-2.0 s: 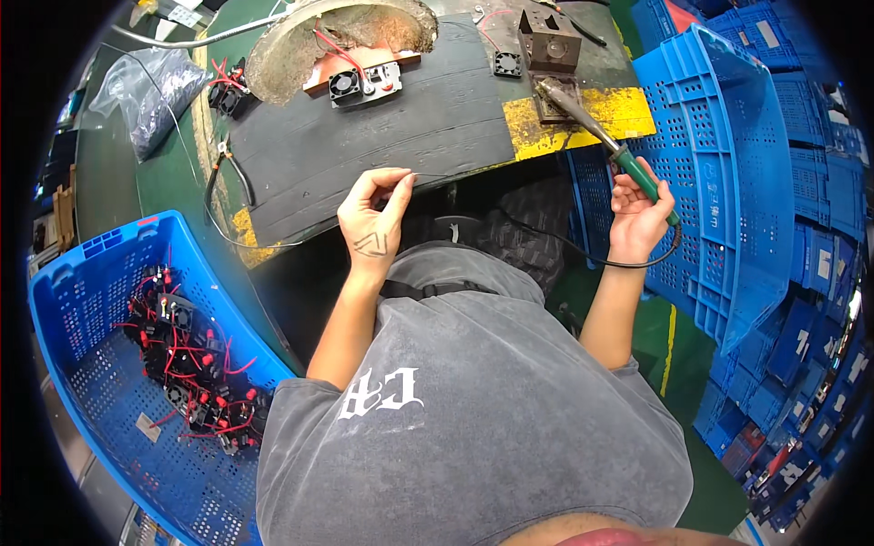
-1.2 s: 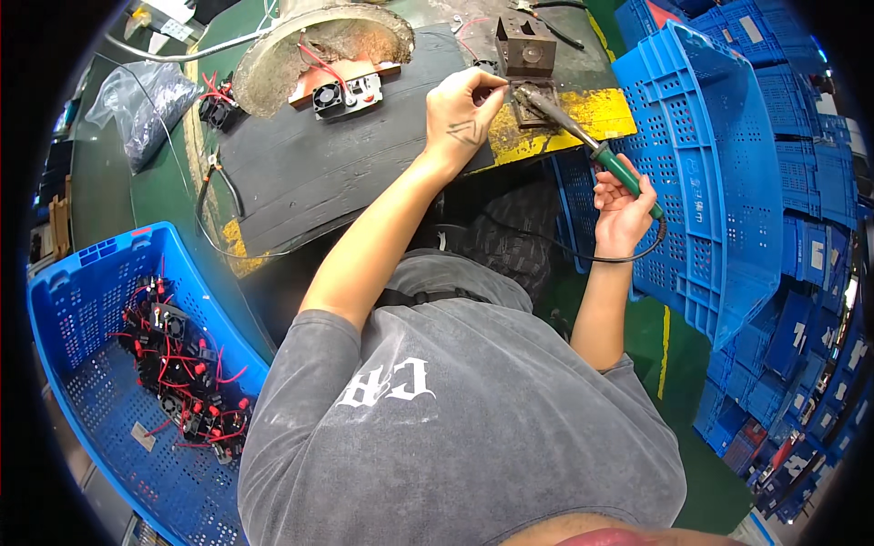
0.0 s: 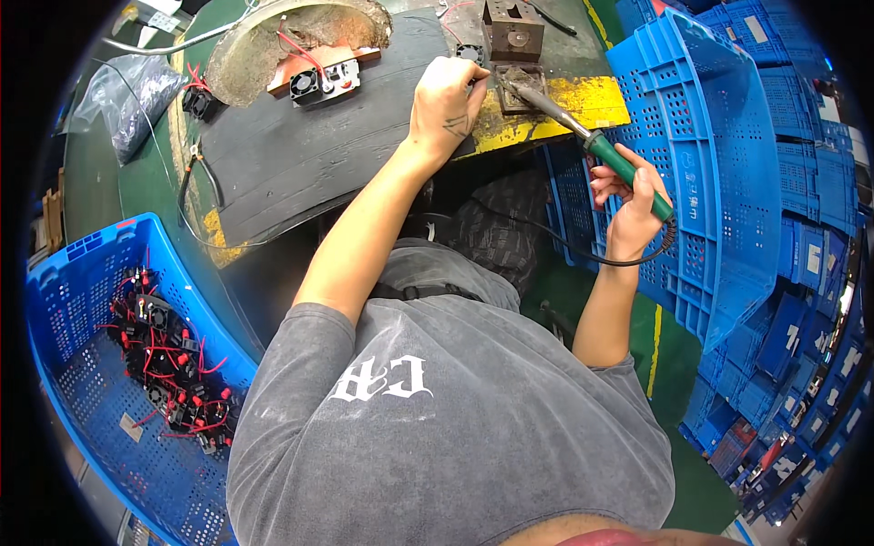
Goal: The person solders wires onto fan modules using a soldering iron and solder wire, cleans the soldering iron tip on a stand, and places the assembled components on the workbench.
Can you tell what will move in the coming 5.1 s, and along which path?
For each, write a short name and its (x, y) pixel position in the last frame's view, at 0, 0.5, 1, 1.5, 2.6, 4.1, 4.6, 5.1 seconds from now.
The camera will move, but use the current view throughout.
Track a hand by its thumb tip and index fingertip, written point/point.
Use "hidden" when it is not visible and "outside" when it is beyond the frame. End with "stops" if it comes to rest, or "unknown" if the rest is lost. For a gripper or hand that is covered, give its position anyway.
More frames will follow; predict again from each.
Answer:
green-handled soldering iron: (584, 134) (595, 147) (580, 129) (579, 123) (603, 138) (597, 129) (619, 139) (608, 172)
short piece of solder wire: (494, 74) (496, 74) (498, 75) (500, 74) (500, 75) (500, 77) (504, 77) (422, 107)
right hand: (646, 167)/(619, 147) (650, 182)/(628, 161) (625, 171)/(613, 143) (616, 164)/(610, 135) (660, 179)/(642, 150) (656, 164)/(625, 150) (679, 183)/(645, 170) (661, 210)/(623, 198)

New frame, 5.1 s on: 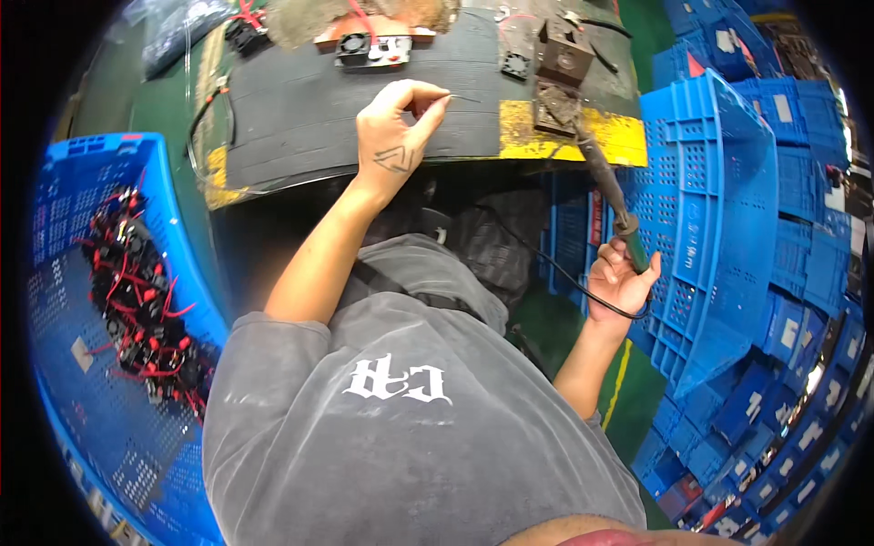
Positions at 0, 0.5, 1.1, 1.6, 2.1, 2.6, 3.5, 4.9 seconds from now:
green-handled soldering iron: (616, 205) (592, 198) (518, 128) (497, 110) (495, 109) (491, 109) (497, 109) hidden
short piece of solder wire: (462, 97) (351, 100) (369, 42) (378, 42) stops
left hand: (448, 103)/(443, 95) (330, 112)/(326, 109) (358, 56)/(354, 52) (367, 53)/(362, 47) (365, 51)/(360, 46) unknown
right hand: (659, 250)/(626, 232) (646, 255)/(619, 214) (587, 172)/(554, 143) (568, 140)/(534, 117) (563, 135)/(531, 115) (561, 133)/(528, 114) (569, 132)/(534, 112) unknown

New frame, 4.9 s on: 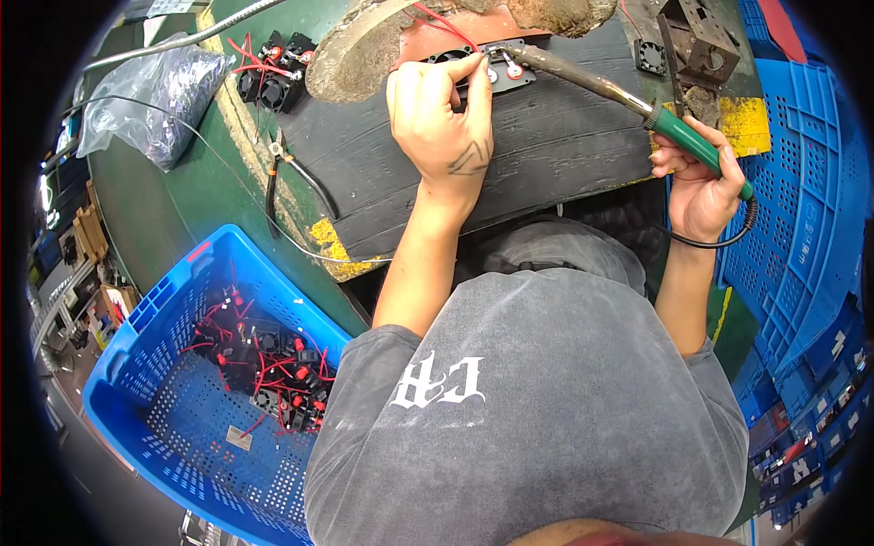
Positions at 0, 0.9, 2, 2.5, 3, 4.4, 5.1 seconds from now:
short piece of solder wire: (489, 52) (494, 55) (492, 51) (494, 51) (489, 53) (499, 144) (499, 140)
left hand: (482, 67)/(475, 61) (488, 72)/(480, 68) (487, 70)/(479, 66) (488, 70)/(481, 66) (484, 72)/(477, 65) (488, 157)/(480, 150) (489, 153)/(482, 149)

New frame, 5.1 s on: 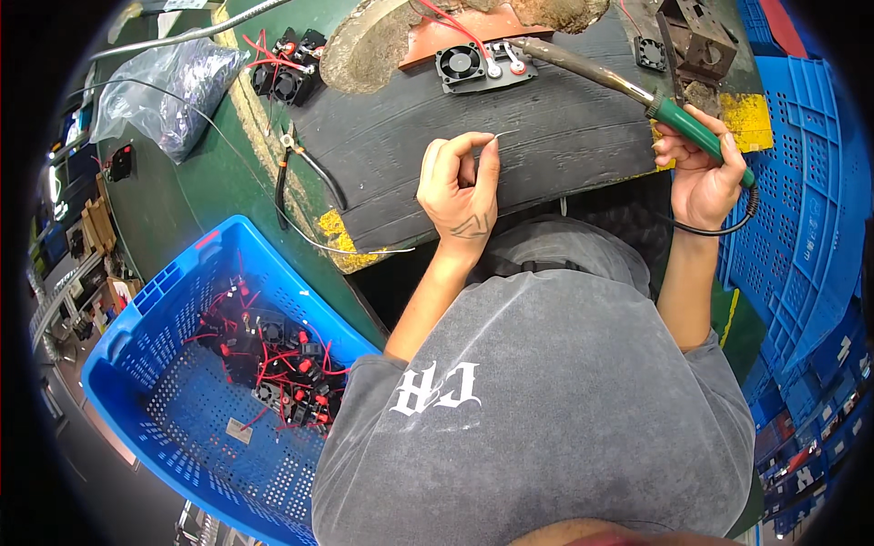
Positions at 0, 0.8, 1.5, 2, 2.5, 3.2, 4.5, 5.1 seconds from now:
green-handled soldering iron: (647, 100) (673, 145) (688, 147) (711, 166) (703, 146) (721, 139) (721, 127) (707, 108)
short piece of solder wire: (503, 134) (530, 133) stops
black fan module with red wires: (485, 66) (485, 66) (497, 103) (517, 181) (393, 208) (323, 96) (315, 111) (320, 109)
left hand: (494, 147)/(487, 142) (505, 147)/(503, 119) (479, 128)/(463, 87) (490, 204)/(483, 173) (409, 228)/(364, 199) (338, 110)/(297, 93) (327, 138)/(278, 129) (279, 310)/(262, 340)
right hand: (728, 137)/(682, 103) (738, 202)/(707, 164) (745, 203)/(718, 167) (760, 223)/(738, 187) (753, 201)/(730, 165) (771, 207)/(751, 173) (775, 185)/(748, 154) (765, 157)/(734, 128)

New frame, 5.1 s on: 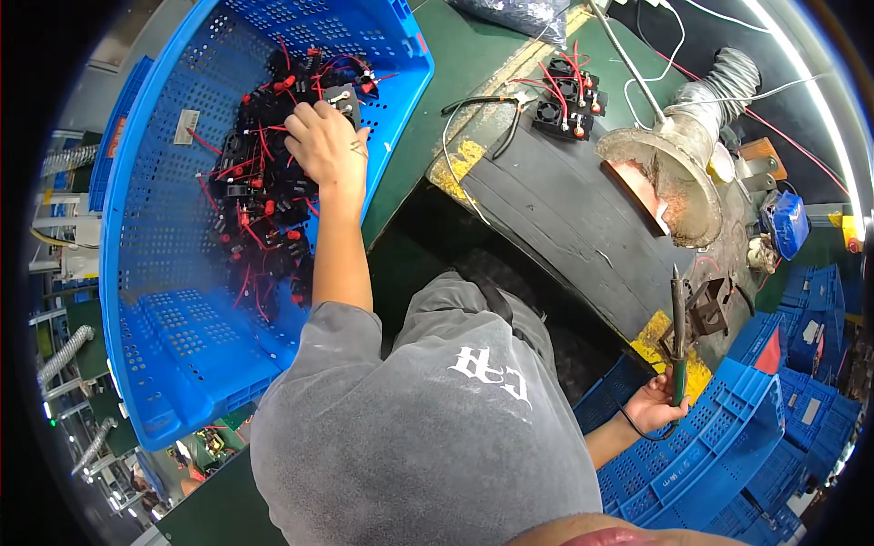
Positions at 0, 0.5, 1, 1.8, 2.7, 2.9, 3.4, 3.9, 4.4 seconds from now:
green-handled soldering iron: (679, 347) (678, 349) (674, 353) (677, 382) (674, 386) (671, 383) (666, 383) (665, 375) (654, 353)
short piece of solder wire: (604, 257) (604, 257) (604, 257) (604, 257) (604, 257) (604, 257) (604, 257) (602, 261) (616, 228)
black fan module with red wires: (340, 109) (354, 114) (436, 119) (597, 221) (628, 206) stops
left hand: (358, 128)/(326, 117) (366, 132)/(341, 116) (432, 143)/(423, 102) (579, 218)/(612, 207) (621, 204)/(638, 194) (618, 205)/(639, 192) (618, 203)/(640, 191) (593, 258)/(597, 251) (604, 225)/(604, 219)
right hand: (689, 396)/(684, 368) (689, 398)/(684, 372) (686, 405)/(682, 376) (678, 438)/(680, 408) (673, 440)/(676, 410) (672, 438)/(675, 407) (669, 436)/(672, 406) (671, 429)/(672, 398) (667, 404)/(665, 373)

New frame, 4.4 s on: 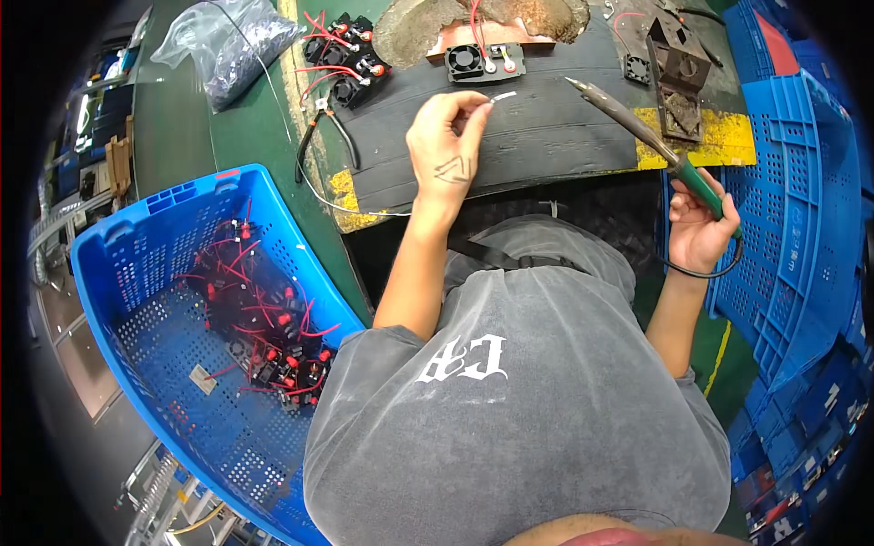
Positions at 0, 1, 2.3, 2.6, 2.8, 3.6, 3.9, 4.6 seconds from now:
green-handled soldering iron: (671, 156) (616, 94) (613, 85) (615, 86) (618, 89) (616, 82) (615, 81) (624, 91)
short piece of solder wire: (500, 97) (486, 56) stops
left hand: (488, 107)/(481, 103) (478, 63)/(476, 57) (479, 62)/(478, 56) (478, 62)/(476, 57) (480, 64)/(477, 58) (473, 72)/(471, 65) (474, 71)/(471, 63) (478, 64)/(476, 55)
right hand: (729, 196)/(699, 166) (690, 115)/(649, 94) (692, 101)/(649, 84) (693, 103)/(651, 88) (695, 102)/(653, 86) (695, 95)/(653, 78) (693, 93)/(652, 78) (700, 113)/(659, 95)

